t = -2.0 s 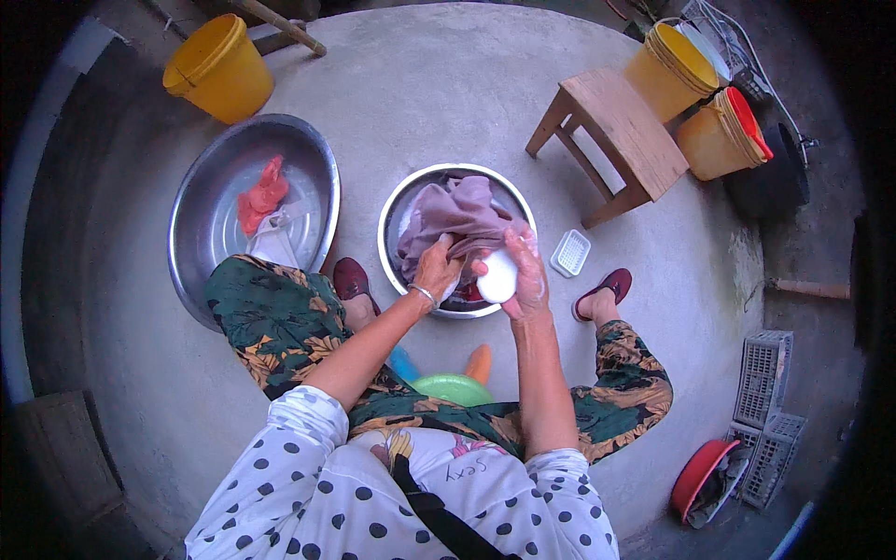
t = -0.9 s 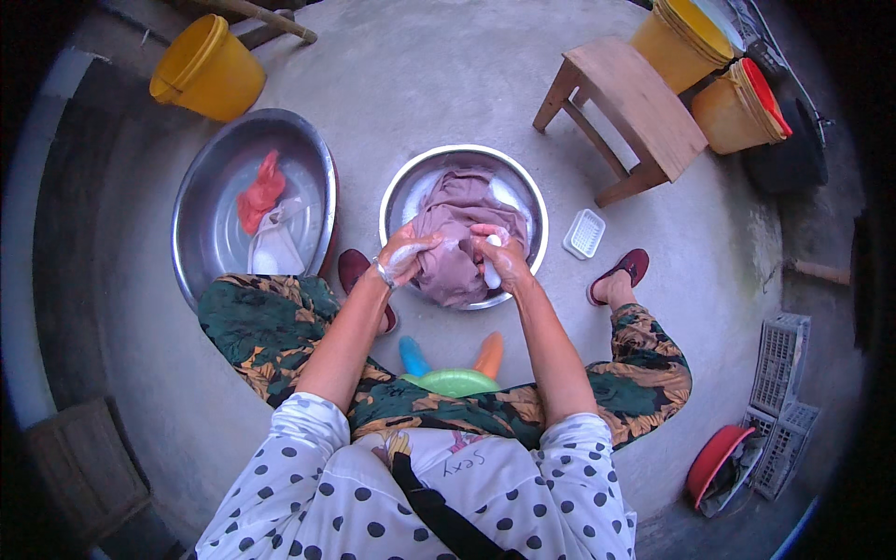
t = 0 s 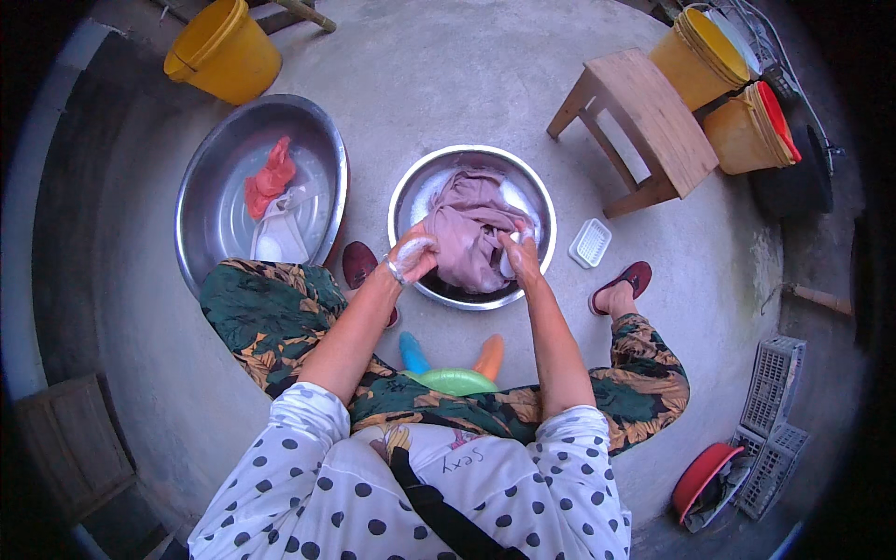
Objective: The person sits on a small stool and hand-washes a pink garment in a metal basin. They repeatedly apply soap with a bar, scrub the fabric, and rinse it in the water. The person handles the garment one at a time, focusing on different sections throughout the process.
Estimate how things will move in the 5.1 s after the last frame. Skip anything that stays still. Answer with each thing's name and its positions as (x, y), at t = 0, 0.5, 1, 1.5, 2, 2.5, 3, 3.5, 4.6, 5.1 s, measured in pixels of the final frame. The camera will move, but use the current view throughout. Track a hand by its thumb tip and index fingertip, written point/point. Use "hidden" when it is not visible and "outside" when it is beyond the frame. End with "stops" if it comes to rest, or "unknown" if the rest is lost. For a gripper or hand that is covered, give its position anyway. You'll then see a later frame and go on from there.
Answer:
pink garment: (469, 231) (467, 233) (473, 229) (473, 222) (468, 216) (467, 222) (473, 236) (473, 235) (474, 239) (488, 235)
left hand: (441, 242)/(453, 217) (427, 218)/(430, 216) (455, 243)/(450, 241) (460, 248)/(455, 248) (480, 258)/(484, 253) (456, 251)/(447, 231) (481, 264)/(487, 231) (465, 264)/(465, 234) (455, 273)/(452, 266) (436, 241)/(444, 244)
right hand: (502, 237)/(510, 225) (487, 263)/(487, 250) (488, 246)/(503, 238) (491, 247)/(490, 250) (491, 243)/(491, 246) (449, 279)/(450, 278) (493, 253)/(492, 251) (504, 243)/(500, 248) (499, 249)/(495, 258) (535, 248)/(530, 249)

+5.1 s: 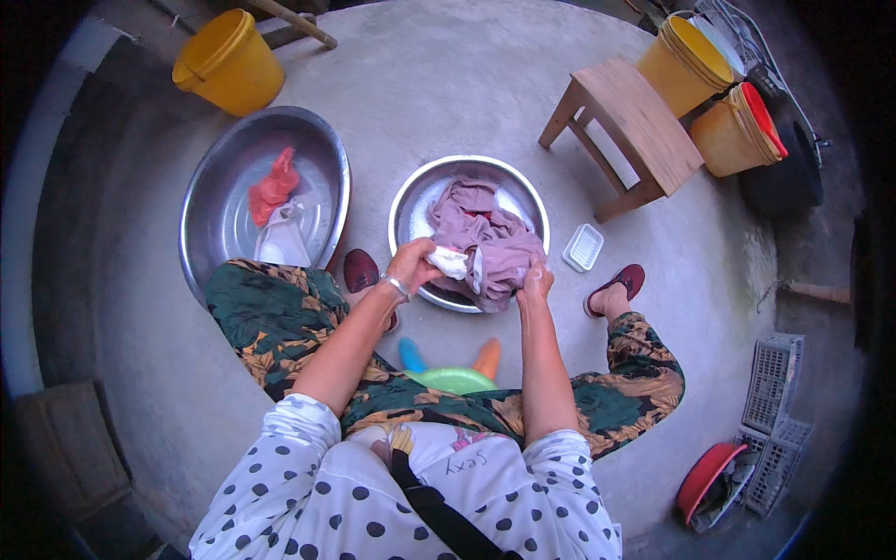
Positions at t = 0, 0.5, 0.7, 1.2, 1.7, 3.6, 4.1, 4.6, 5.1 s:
pink garment: (484, 241) (488, 241) (483, 238) (468, 247) (470, 237) (463, 242) (470, 230) (465, 233) (459, 242)
crumpled white tissue: (448, 262) (454, 250) (452, 248) (187, 207) hidden hidden hidden hidden hidden
left hand: (433, 246)/(442, 249) (438, 240)/(443, 231) (441, 244)/(444, 224) (170, 216)/(168, 200) (336, 350)/(333, 348) (464, 261)/(475, 256) (465, 262)/(473, 261) (444, 246)/(451, 230) (454, 251)/(465, 234)
right hand: (531, 254)/(527, 255) (524, 254)/(522, 249) (504, 255)/(505, 248) (507, 249)/(504, 242) (505, 244)/(499, 236) (504, 249)/(520, 240) (464, 274)/(464, 271) (435, 275)/(433, 273) (491, 234)/(492, 219)

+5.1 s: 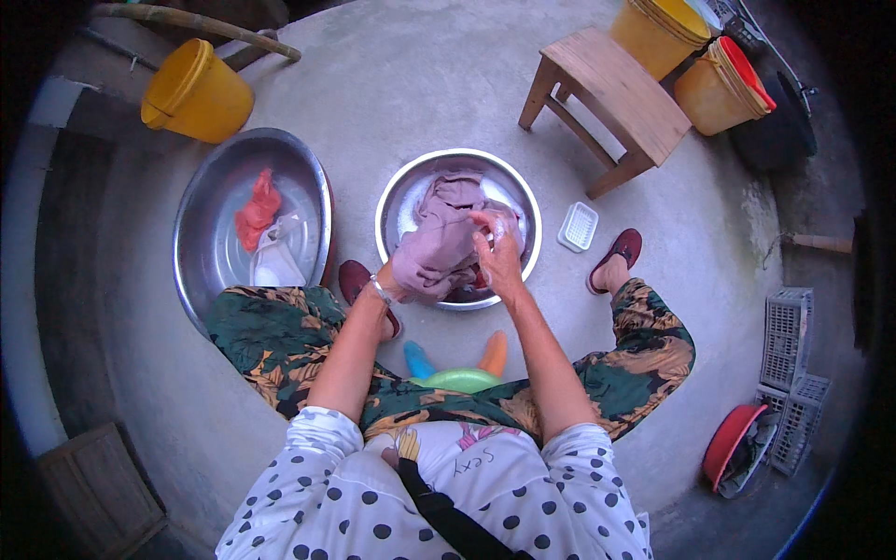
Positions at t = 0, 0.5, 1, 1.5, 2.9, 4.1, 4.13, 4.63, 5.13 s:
white soap bar: (491, 241) (491, 241) (491, 241) (491, 241) (513, 248) (526, 171) (518, 174) (417, 249) (407, 230)
left hand: (441, 251)/(451, 232) (438, 262)/(451, 246) (427, 257)/(420, 241) (393, 244)/(399, 243) (389, 223)/(402, 211) (390, 232)/(410, 225) (390, 236)/(408, 230) (394, 248)/(397, 252) (387, 242)/(397, 243)
right hand: (477, 229)/(476, 213) (490, 221)/(488, 217) (480, 222)/(482, 218) (495, 239)/(507, 232) (504, 234)/(503, 218) (526, 150)/(530, 141) (516, 155)/(522, 148) (423, 262)/(425, 247) (417, 246)/(417, 225)

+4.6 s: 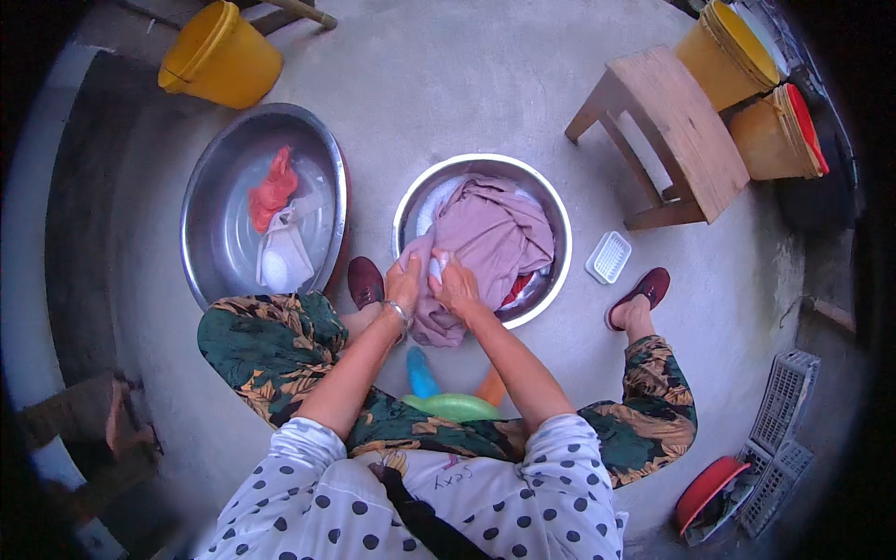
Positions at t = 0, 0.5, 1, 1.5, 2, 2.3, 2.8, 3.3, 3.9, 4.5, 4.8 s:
pink garment: (483, 245) (482, 246) (481, 243) (479, 248) (498, 244) (477, 244) (472, 247) (457, 259) (475, 257) stops
white soap bar: (437, 267) (428, 249) (447, 236) (541, 255) (516, 272) (529, 280) (481, 267) (472, 257) (524, 265) (524, 276) (526, 274)
left hand: (412, 255)/(416, 256) (405, 250)/(416, 250) (419, 252)/(431, 247) (423, 234)/(428, 230) (453, 234)/(449, 229) (430, 223)/(421, 230) (422, 235)/(425, 240) (403, 252)/(412, 251) (428, 245)/(426, 225) (462, 262)/(462, 239) (490, 244)/(478, 232)
right hand: (441, 271)/(445, 256) (438, 255)/(440, 232) (453, 236)/(453, 226) (534, 239)/(536, 237) (508, 258)/(517, 253) (527, 272)/(521, 249) (474, 260)/(483, 251) (467, 253)/(479, 243) (518, 267)/(531, 267) (514, 273)/(529, 263) (528, 256)/(531, 252)

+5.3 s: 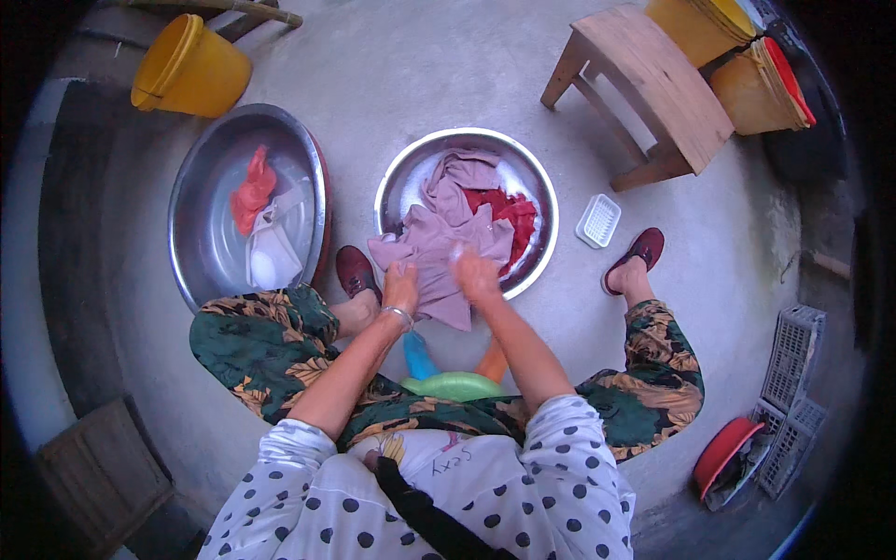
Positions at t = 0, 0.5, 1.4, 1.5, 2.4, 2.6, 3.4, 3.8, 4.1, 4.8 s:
pink garment: (444, 241) (438, 241) (442, 227) (440, 228) (450, 230) (446, 236) (454, 233) (452, 230) (431, 222) (440, 223)
white soap bar: (458, 255) (475, 238) (500, 242) (497, 242) (439, 242) (511, 221) (505, 223) (501, 228) (452, 248) (447, 249)
left hand: (415, 261)/(403, 263) (421, 253)/(412, 247) (447, 265)/(461, 255) (454, 284)/(467, 277) (412, 236)/(407, 239) (397, 231)/(394, 230) (456, 222)/(456, 198) (444, 216)/(436, 190) (434, 264)/(435, 232) (435, 268)/(415, 220)
right hand: (454, 262)/(463, 254) (470, 248)/(481, 243) (489, 235)/(501, 216) (483, 237)/(494, 218) (448, 247)/(455, 245) (499, 231)/(507, 230) (504, 215)/(504, 208) (502, 218)/(503, 202) (449, 247)/(458, 228) (439, 242)/(441, 225)

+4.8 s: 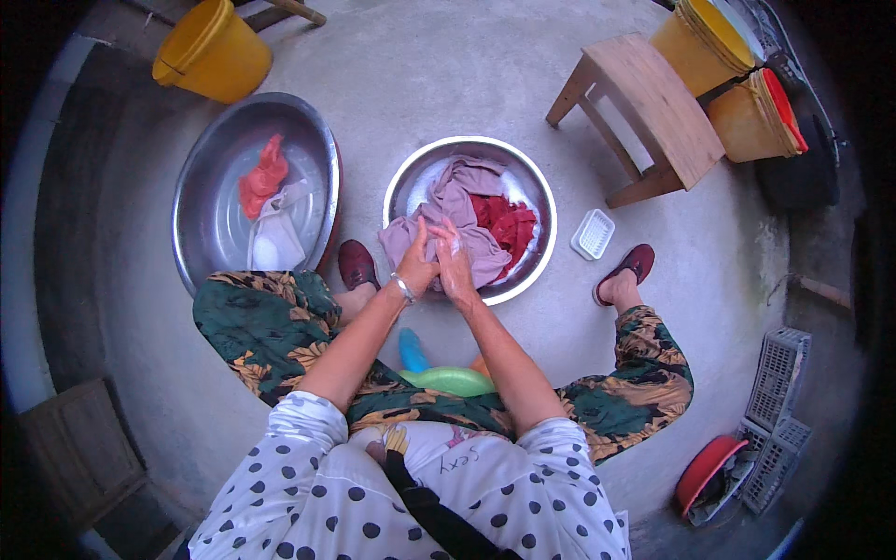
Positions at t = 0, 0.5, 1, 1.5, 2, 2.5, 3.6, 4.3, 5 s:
pink garment: (448, 221) (441, 224) (441, 230) (444, 233) (444, 234) (446, 232) (442, 237) (439, 239) (441, 258)
white soap bar: (454, 245) (489, 245) (490, 243) (469, 255) (486, 240) (516, 236) (516, 236) (516, 236) hidden
left hand: (440, 264)/(425, 217) (426, 267)/(449, 262) (417, 288)/(444, 275) (409, 274)/(401, 269) (417, 269)/(411, 258) (421, 251)/(425, 241) (470, 224)/(492, 228) (446, 201)/(463, 213) (423, 194)/(447, 211)
right hand: (446, 239)/(448, 223) (505, 223)/(499, 216) (495, 227)/(495, 222) (455, 260)/(473, 257) (476, 244)/(490, 245) (467, 240)/(462, 226) (495, 213)/(500, 235) (467, 238)/(472, 245) (472, 250)/(482, 250)

